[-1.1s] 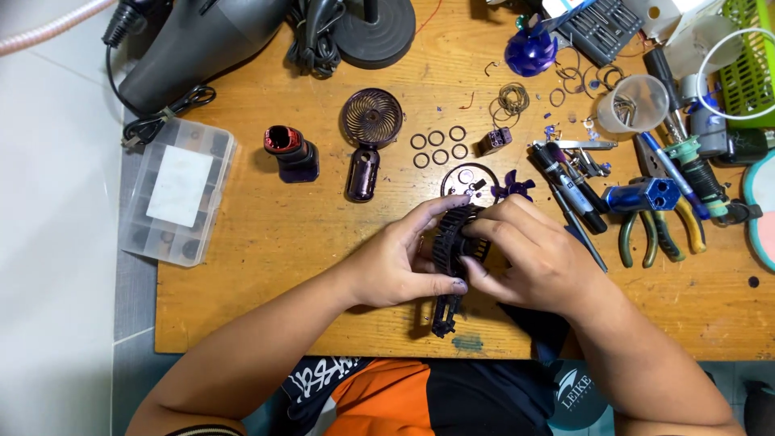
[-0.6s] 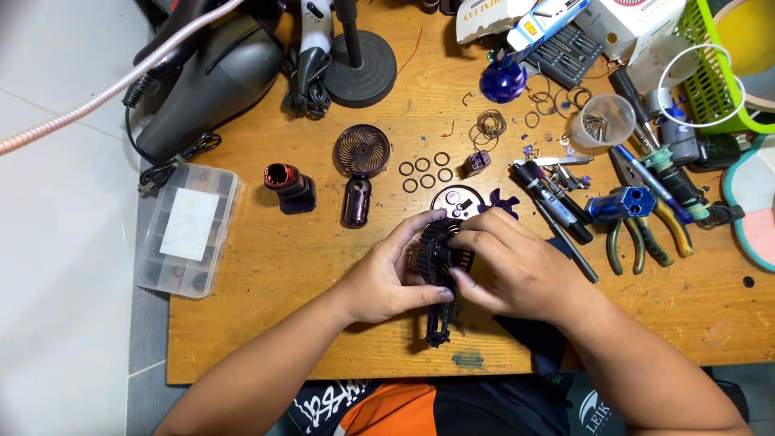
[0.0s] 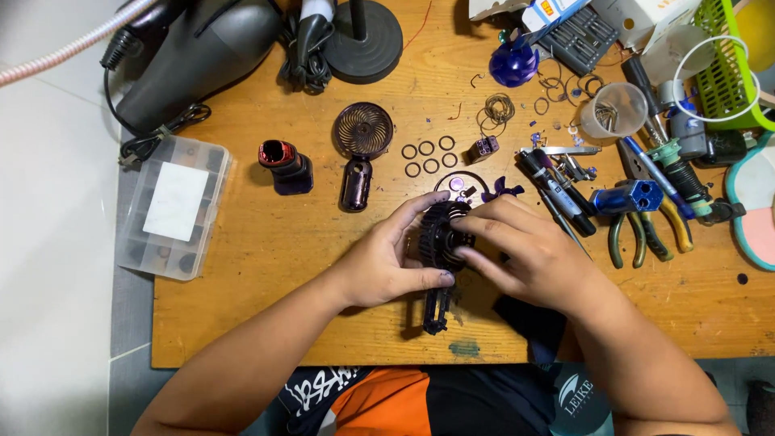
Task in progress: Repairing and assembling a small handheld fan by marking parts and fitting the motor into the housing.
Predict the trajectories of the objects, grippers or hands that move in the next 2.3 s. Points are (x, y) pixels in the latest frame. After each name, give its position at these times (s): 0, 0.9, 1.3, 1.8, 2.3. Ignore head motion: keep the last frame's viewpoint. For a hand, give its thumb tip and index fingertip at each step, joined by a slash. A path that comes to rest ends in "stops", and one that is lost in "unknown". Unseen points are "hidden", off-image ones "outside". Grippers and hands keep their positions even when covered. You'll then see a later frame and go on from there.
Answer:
dark fan housing with grille and handle frame: (441, 251) (440, 247) (448, 264) (449, 301) (444, 285)
black rubber ring: (458, 239) (450, 234) (498, 195) (401, 161) (387, 162)
left hand: (448, 278)/(447, 194) (445, 269)/(439, 188) (451, 296)/(460, 214) (441, 339)/(478, 260) (442, 322)/(468, 235)
right hand: (459, 251)/(455, 226) (449, 252)/(450, 222) (485, 211)/(497, 180) (399, 174)/(402, 143) (410, 157)/(408, 129)

